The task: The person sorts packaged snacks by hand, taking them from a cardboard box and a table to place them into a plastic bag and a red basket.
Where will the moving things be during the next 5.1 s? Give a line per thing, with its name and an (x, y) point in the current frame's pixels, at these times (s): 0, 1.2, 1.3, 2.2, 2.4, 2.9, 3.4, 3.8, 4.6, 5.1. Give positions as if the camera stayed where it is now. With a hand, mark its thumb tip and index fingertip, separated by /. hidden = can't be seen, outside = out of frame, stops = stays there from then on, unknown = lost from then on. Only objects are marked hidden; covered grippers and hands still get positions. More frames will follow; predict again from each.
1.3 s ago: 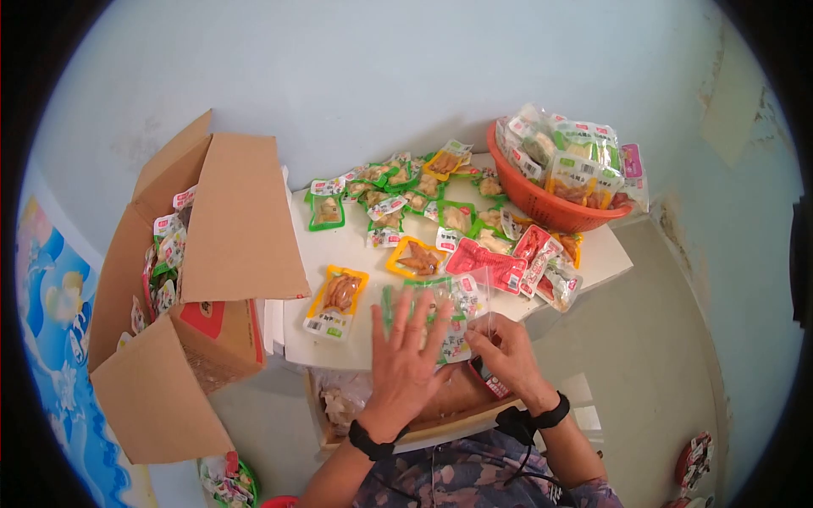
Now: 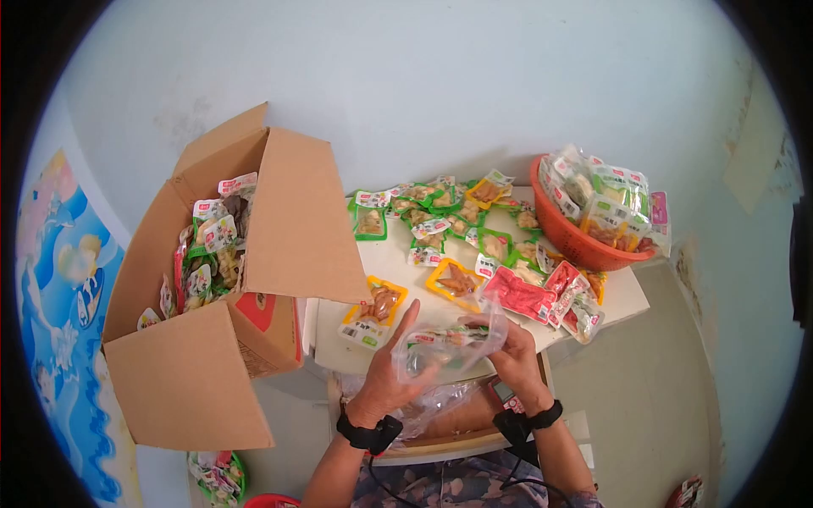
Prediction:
clear zip bag of green snack packets: (447, 345) (460, 347) (462, 345) (457, 318) (459, 308) (469, 306) stops
left hand: (438, 372)/(411, 303) (451, 363)/(446, 327) (451, 364)/(447, 324) (437, 327)/(431, 298) (440, 321)/(436, 291) (409, 280)/(416, 263) (403, 274)/(418, 271) (410, 272)/(421, 275) (439, 283)/(451, 284) (436, 286)/(442, 282)
right hand: (471, 349)/(468, 319) (484, 355)/(470, 335) (491, 352)/(477, 328) (499, 294)/(486, 277) (500, 285)/(484, 281) (510, 270)/(496, 274) (532, 274)/(527, 274) (537, 270)/(526, 274) (510, 288)/(495, 284) (520, 294)/(504, 306)

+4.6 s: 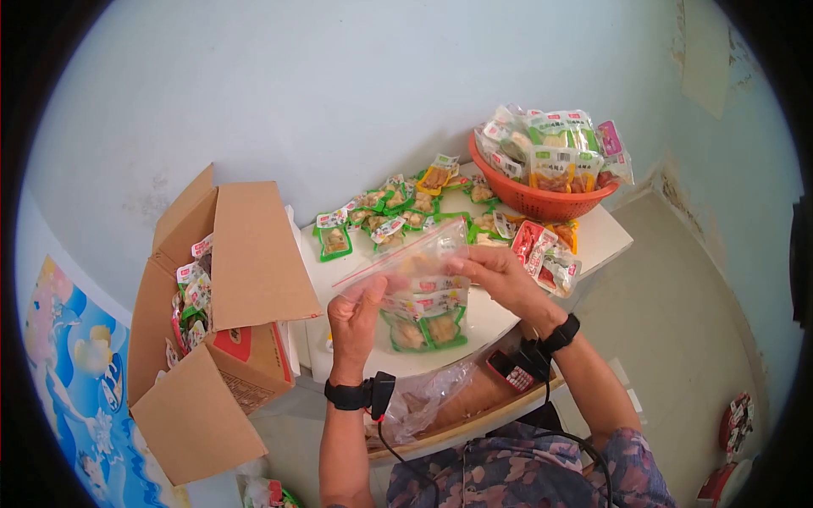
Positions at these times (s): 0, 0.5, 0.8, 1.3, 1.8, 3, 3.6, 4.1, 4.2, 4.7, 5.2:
clear zip bag of green snack packets: (417, 293) (418, 296) (419, 299) (423, 311) (422, 324) (423, 302) (432, 302) (433, 309) (434, 307) (432, 320) (440, 320)
left hand: (380, 280)/(396, 277) (380, 284)/(389, 278) (380, 284)/(371, 262) (384, 294)/(373, 268) (403, 332)/(388, 303) (422, 332)/(413, 304) (432, 308)/(407, 259) (419, 307)/(411, 300) (418, 307)/(410, 303) (420, 314)/(414, 308) (429, 314)/(423, 306)
right hand: (454, 265)/(442, 265) (463, 268)/(454, 283) (458, 271)/(457, 290) (460, 289)/(459, 281) (454, 338)/(457, 297) (457, 304)/(456, 292) (458, 311)/(456, 292) (460, 318)/(453, 287) (467, 312)/(461, 271) (448, 304)/(451, 294) (463, 296)/(462, 292)

